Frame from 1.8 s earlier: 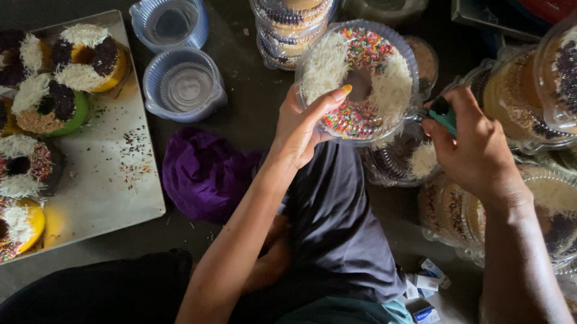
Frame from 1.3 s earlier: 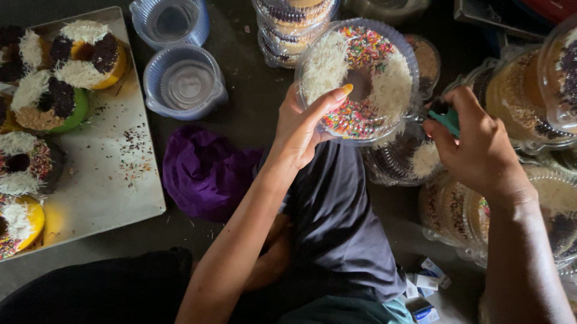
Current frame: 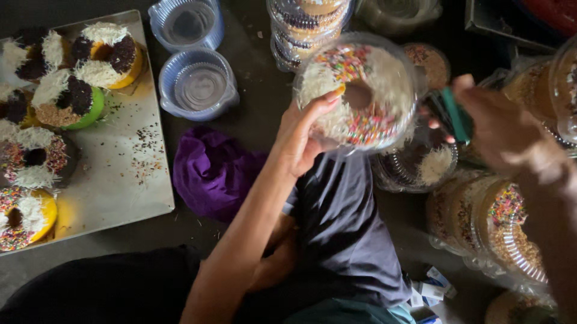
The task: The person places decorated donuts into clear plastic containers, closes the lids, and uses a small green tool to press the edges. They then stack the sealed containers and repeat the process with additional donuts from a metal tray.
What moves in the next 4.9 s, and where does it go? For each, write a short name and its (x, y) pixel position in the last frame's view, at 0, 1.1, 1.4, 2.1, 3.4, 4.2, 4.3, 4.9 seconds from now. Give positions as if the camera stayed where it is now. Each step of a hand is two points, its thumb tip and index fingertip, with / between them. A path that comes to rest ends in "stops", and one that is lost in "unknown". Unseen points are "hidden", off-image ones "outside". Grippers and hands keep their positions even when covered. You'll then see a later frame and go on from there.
boxed donut with sprinkles and cheese: (357, 94) (345, 84) (354, 89) (353, 88) (365, 96) (421, 133) (416, 141) (422, 146)
small green stapler: (450, 114) (401, 160) (405, 168) (421, 160) (407, 178) (501, 214) (450, 223) (420, 207)
left hand: (329, 98)/(337, 83) (358, 112)/(317, 103) (365, 117)/(322, 106) (366, 116)/(322, 105) (378, 126)/(332, 114) (417, 92)/(425, 102) (423, 97)/(429, 110) (451, 111)/(437, 114)
right hand: (458, 82)/(426, 104) (411, 139)/(401, 147) (407, 151)/(389, 156) (405, 157)/(404, 154) (412, 154)/(395, 166) (446, 211)/(504, 174) (418, 206)/(465, 167) (397, 190)/(438, 158)

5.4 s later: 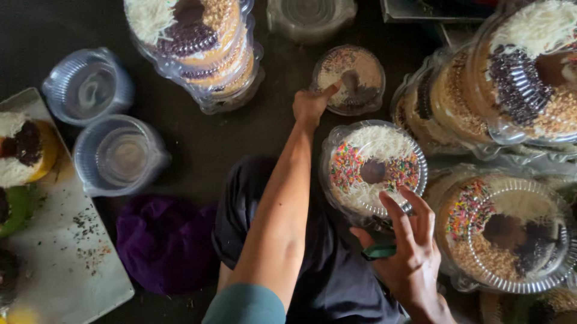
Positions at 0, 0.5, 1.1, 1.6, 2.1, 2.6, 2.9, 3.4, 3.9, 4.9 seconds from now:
small green stapler: (380, 250) (382, 247) (388, 256) (349, 227) (328, 204) (314, 207) (315, 189) (322, 182) (305, 251) (276, 242)
boxed donut with four toppings: (350, 80) (341, 75) (338, 46) (245, 129) (183, 199) (186, 214) (194, 220) (216, 224) (168, 191) (159, 222)
left hand: (337, 86)/(315, 98) (326, 77)/(310, 83) (319, 58)/(317, 52) (247, 149)/(241, 118) (195, 211)/(189, 172) (211, 218)/(195, 177) (230, 220)/(202, 183) (212, 219)/(216, 183) (202, 193)/(184, 169) (221, 209)/(183, 189)
right hand: (355, 230)/(385, 195) (356, 227)/(388, 190) (360, 236)/(403, 198) (344, 210)/(350, 186) (326, 189)/(341, 175) (314, 202)/(317, 165) (322, 169)/(322, 164) (326, 161)/(326, 161) (301, 225)/(311, 208) (295, 218)/(290, 212)

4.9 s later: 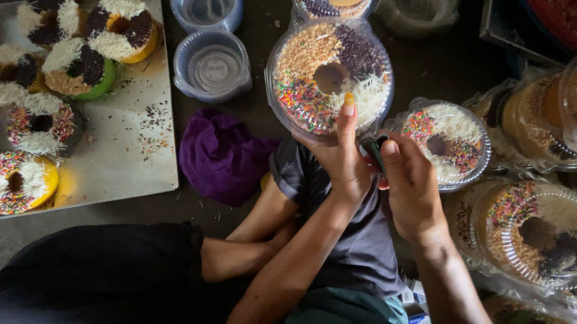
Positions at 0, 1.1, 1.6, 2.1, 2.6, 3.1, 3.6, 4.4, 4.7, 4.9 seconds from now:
boxed donut with sprinkles and cheese: (441, 145) (441, 145) (441, 145) (441, 145) (441, 145) (441, 145) (441, 145) (420, 148) (429, 118) (434, 99)
small green stapler: (378, 153) (418, 260) (397, 257) (405, 252) stops
boxed donut with four toppings: (331, 79) (389, 76) (486, 130) (484, 137) (488, 140) (491, 139) (489, 135) (475, 113) (475, 78) (478, 57)
boxed chocolate donut with cheese: (394, 166) (394, 166) hidden hidden hidden hidden hidden (404, 159) (412, 131) (415, 115)
left hand: (352, 105)/(300, 93) (376, 111)/(331, 90) (451, 99)/(448, 94) (473, 95)/(464, 103) (503, 107)/(476, 114) (502, 105)/(475, 115) (493, 73)/(479, 75) (416, 86)/(420, 96) (415, 60)/(420, 67) (415, 45)/(419, 53)
right hand: (389, 146)/(376, 146) (425, 260)/(415, 248) (392, 265)/(408, 248) (483, 225)/(474, 206) (480, 193)/(504, 183) (473, 194)/(496, 184) (463, 205)/(482, 194) (417, 170)/(414, 160) (416, 143)/(417, 138) (418, 126)/(418, 123)

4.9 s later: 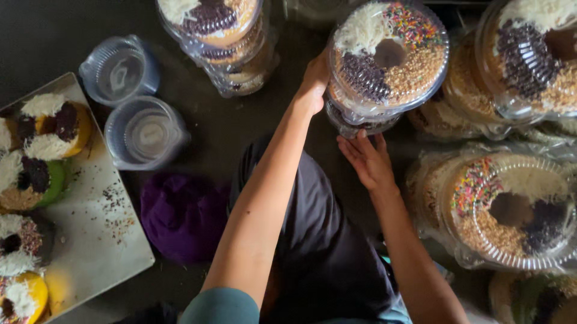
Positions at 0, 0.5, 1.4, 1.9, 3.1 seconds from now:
boxed donut with sprinkles and cheese: (368, 101) (372, 81) (376, 87) (368, 75) (368, 75)
boxed donut with four toppings: (389, 54) (399, 30) (408, 38) stops
boxed chocolate donut with cheese: (356, 121) (357, 104) (355, 102) (344, 93) (344, 93)
tall stack of boxed donuts: (219, 36) (219, 36) (219, 36) (219, 36) (225, 48)
left hand: (331, 47)/(342, 51) (338, 27)/(354, 33) (340, 34)/(357, 34) (293, 98)/(302, 101) (193, 99)/(218, 103)
right hand: (363, 133)/(367, 124) (366, 116)/(370, 109) (365, 112)/(372, 106) (329, 155)/(323, 150) (283, 88)/(284, 82)

